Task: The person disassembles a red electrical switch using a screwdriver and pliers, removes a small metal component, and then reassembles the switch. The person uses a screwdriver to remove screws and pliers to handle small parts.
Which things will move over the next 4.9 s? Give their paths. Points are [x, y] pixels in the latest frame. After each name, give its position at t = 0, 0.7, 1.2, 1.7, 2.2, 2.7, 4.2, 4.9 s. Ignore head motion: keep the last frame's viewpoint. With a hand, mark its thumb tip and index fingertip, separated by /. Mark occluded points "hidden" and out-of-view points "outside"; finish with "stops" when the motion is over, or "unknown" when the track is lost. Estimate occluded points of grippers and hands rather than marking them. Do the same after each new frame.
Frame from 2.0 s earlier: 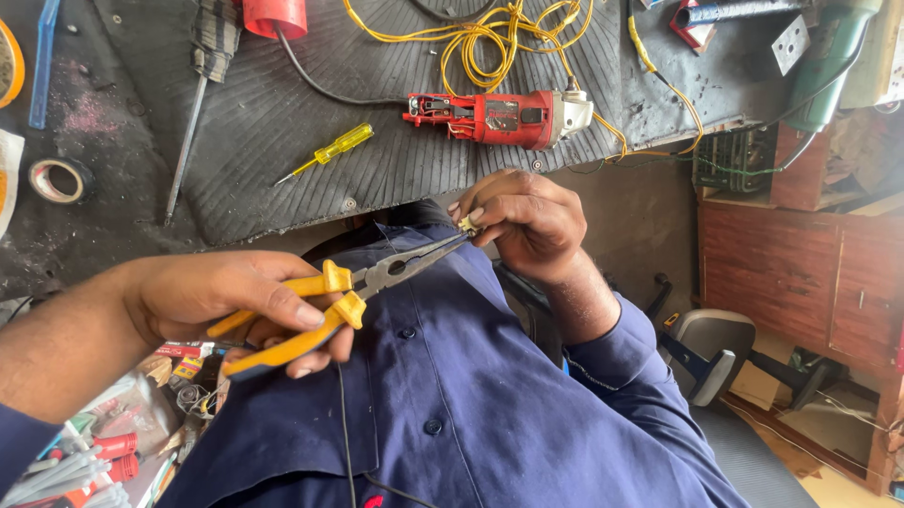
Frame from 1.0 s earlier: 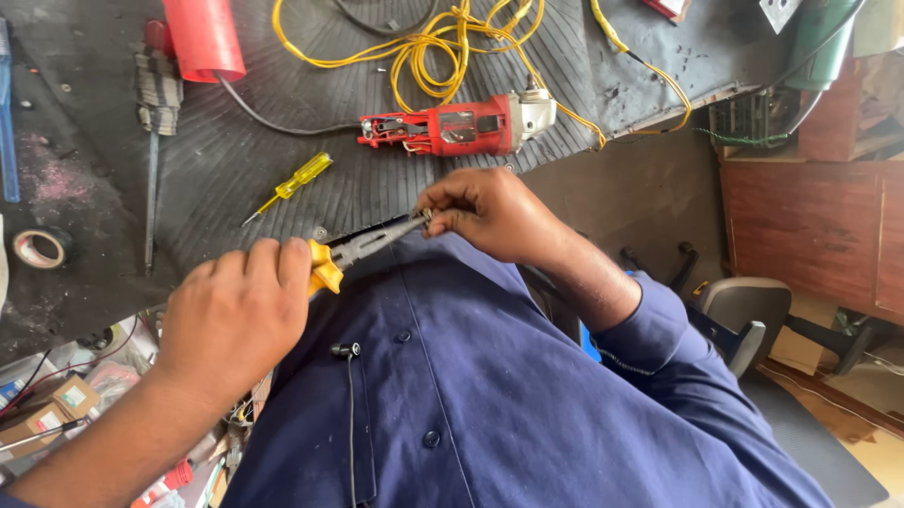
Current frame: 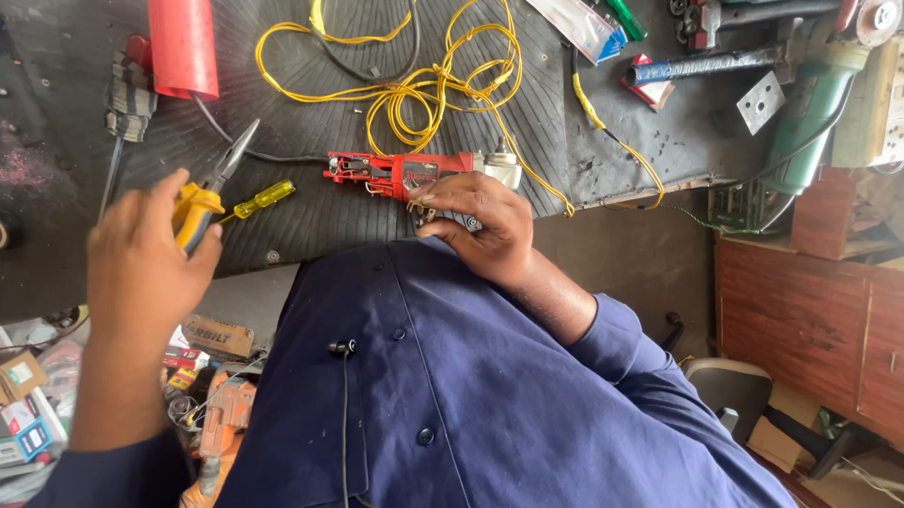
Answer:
yellow-handled long-nose pliers: [205, 198] [196, 166] stops
small brass brush holder: [421, 214] [391, 227] [362, 169] [357, 172] [366, 161] [369, 159] [361, 152] [361, 152]
left hand: [220, 229]/[185, 182] [399, 235]/[403, 214] [367, 184]/[362, 165] [373, 193]/[366, 170] [383, 182]/[377, 158] [380, 183]/[370, 164] [223, 141]/[222, 131] [359, 108]/[350, 103]
right hand: [416, 231]/[431, 199] [403, 235]/[413, 218] [414, 223]/[410, 160] [422, 189]/[417, 137] [417, 200]/[412, 140] [414, 202]/[408, 140] [425, 201]/[390, 189] [414, 183]/[415, 144]

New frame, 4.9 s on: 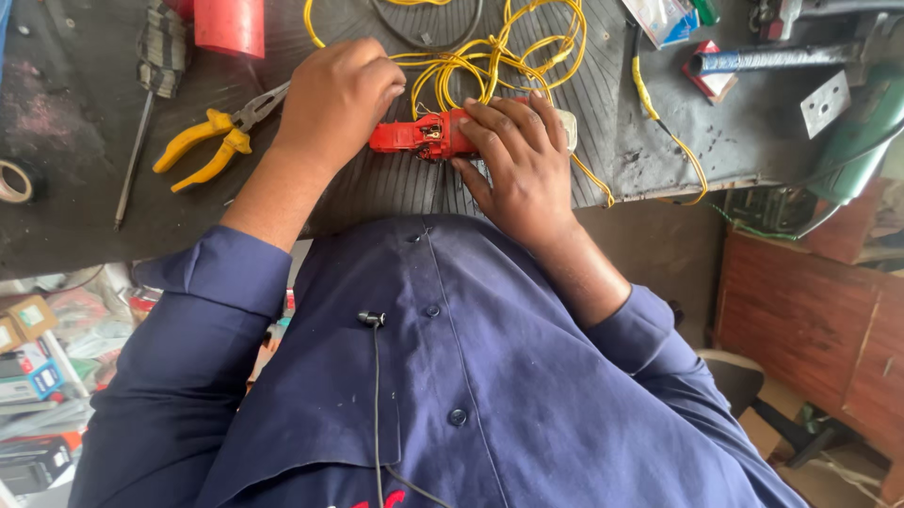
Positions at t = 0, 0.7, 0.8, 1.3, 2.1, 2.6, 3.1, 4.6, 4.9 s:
red angle grinder body: [466, 134] [476, 146] [476, 146] [478, 145] [478, 145] [478, 145] [480, 151] [471, 145] [469, 144]
left hand: [410, 80]/[401, 74] [432, 167]/[423, 156] [422, 162]/[423, 156] [418, 161]/[423, 157] [430, 156]/[431, 147] [426, 157]/[430, 155] [429, 167]/[430, 163] [254, 138]/[243, 115] [140, 160]/[117, 130]
right hand: [459, 166]/[466, 125] [455, 176]/[462, 150] unknown

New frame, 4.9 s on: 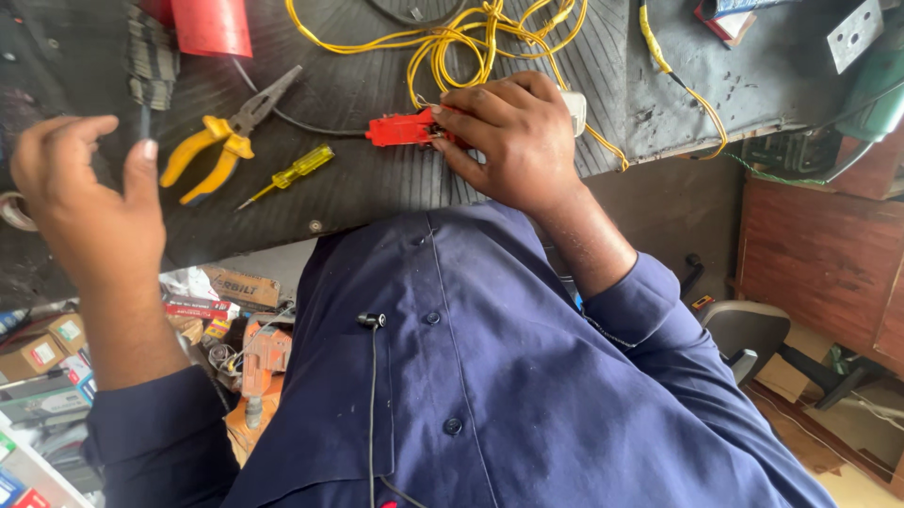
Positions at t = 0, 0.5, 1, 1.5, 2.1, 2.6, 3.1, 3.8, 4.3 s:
small yellow tester screwdriver: [285, 178] [310, 158] [356, 104] [368, 103] [408, 134] [433, 137] [433, 133] [437, 132] hidden
left hand: [144, 175]/[117, 148] [320, 171]/[310, 119] [361, 101]/[285, 48] [372, 101]/[306, 57] [429, 146]/[393, 93] [443, 139]/[426, 83] [440, 134]/[413, 83] [436, 136]/[436, 117] [384, 121]/[407, 111]

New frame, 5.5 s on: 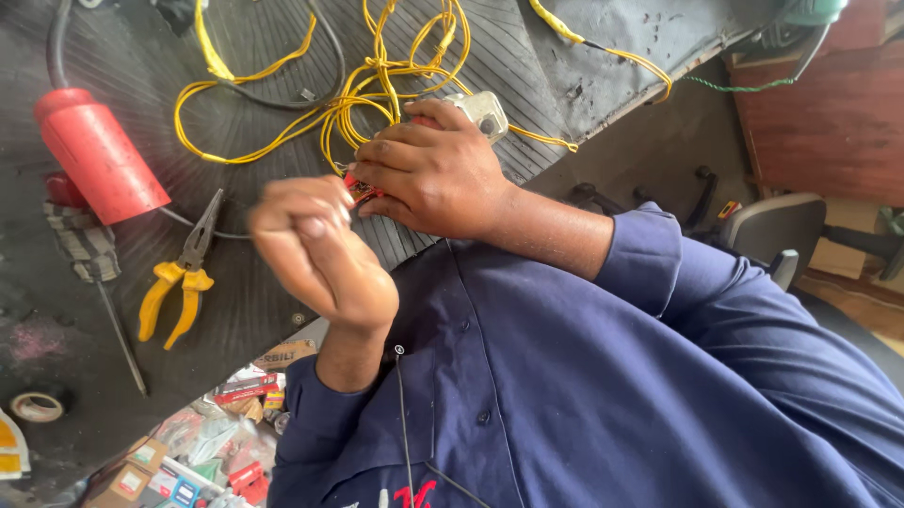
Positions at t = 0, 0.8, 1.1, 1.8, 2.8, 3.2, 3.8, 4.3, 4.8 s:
red angle grinder body: [412, 151] [415, 151] [415, 151] [408, 180] [413, 195] stops
small yellow tester screwdriver: hidden hidden hidden [341, 236] [276, 253] [254, 259] stops
left hand: [311, 207]/[312, 195] [308, 173]/[320, 180] [324, 204]/[329, 195] [296, 294]/[306, 276] [360, 232]/[357, 232] [363, 233]/[362, 232] stops
right hand: [367, 214]/[357, 173] [366, 209]/[364, 173] [363, 207]/[359, 170] [385, 223]/[368, 155] [424, 232]/[389, 171] stops

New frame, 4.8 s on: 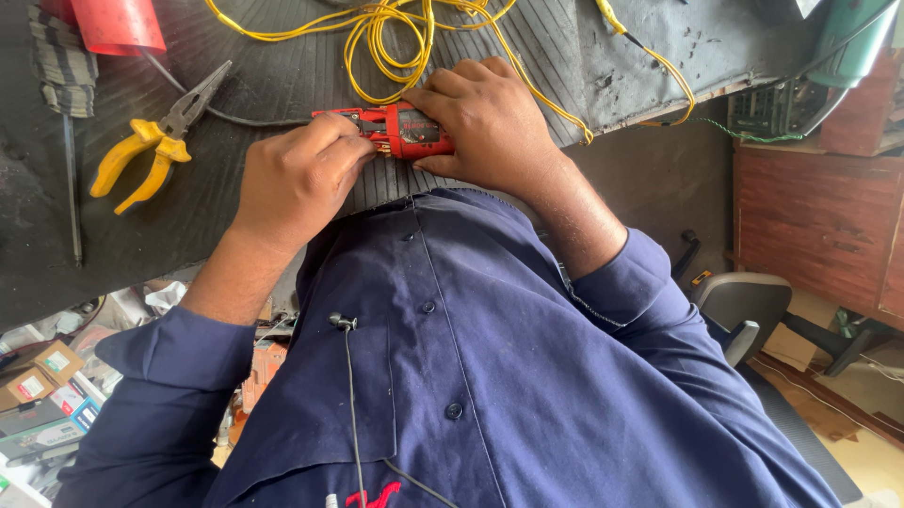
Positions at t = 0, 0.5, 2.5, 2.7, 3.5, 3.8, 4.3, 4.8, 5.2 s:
yellow-handled long-nose pliers: [161, 137] [161, 137] [161, 137] [161, 137] [174, 146] [145, 190] [264, 214] [248, 214] [253, 221]
small metal screw: hidden hidden hidden hidden [334, 150] [311, 169] [274, 173] [292, 198] [308, 196]
right hand: [422, 171]/[407, 92] [423, 170]/[406, 93] [440, 161]/[416, 94] [404, 174]/[397, 102] [335, 168]/[347, 153] [323, 186]/[317, 162] [293, 194]/[293, 178] [306, 209]/[322, 202] [309, 213]/[331, 204]

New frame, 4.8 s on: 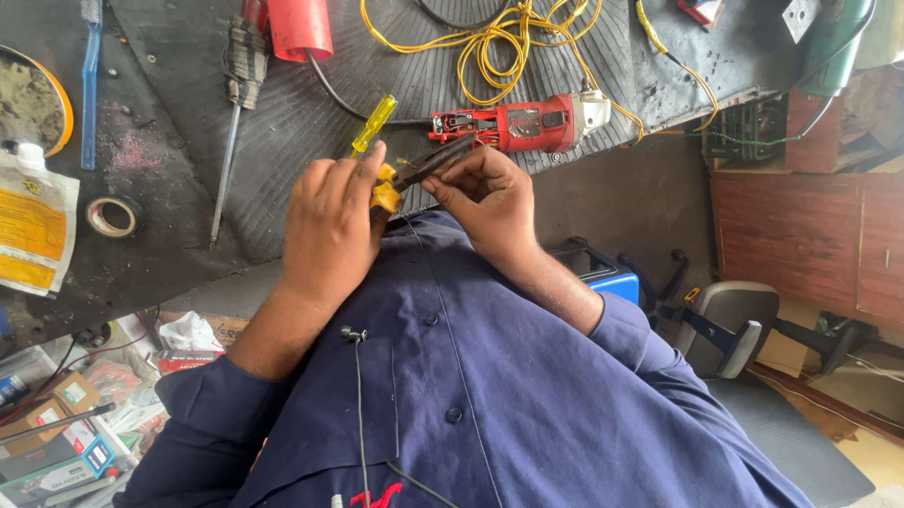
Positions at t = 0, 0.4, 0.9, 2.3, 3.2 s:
yellow-handled long-nose pliers: [388, 188] [387, 197] [331, 162] [289, 125] [289, 125]
red angle grinder body: [521, 124] [521, 124] [521, 124] [526, 102] [519, 94]
small yellow tester screwdriver: [363, 140] [363, 140] [363, 140] [363, 140] [373, 117]
small metal screw: [424, 175] [430, 176] [437, 178] [447, 99] hidden
left hand: [381, 211]/[379, 145] [409, 220]/[387, 176] [355, 185]/[323, 144] [443, 106]/[440, 99] [368, 139]/[360, 113]
right hand: [434, 185]/[450, 178] [431, 190]/[453, 181] [445, 185]/[453, 175] [527, 129]/[516, 75] [511, 142]/[500, 78]

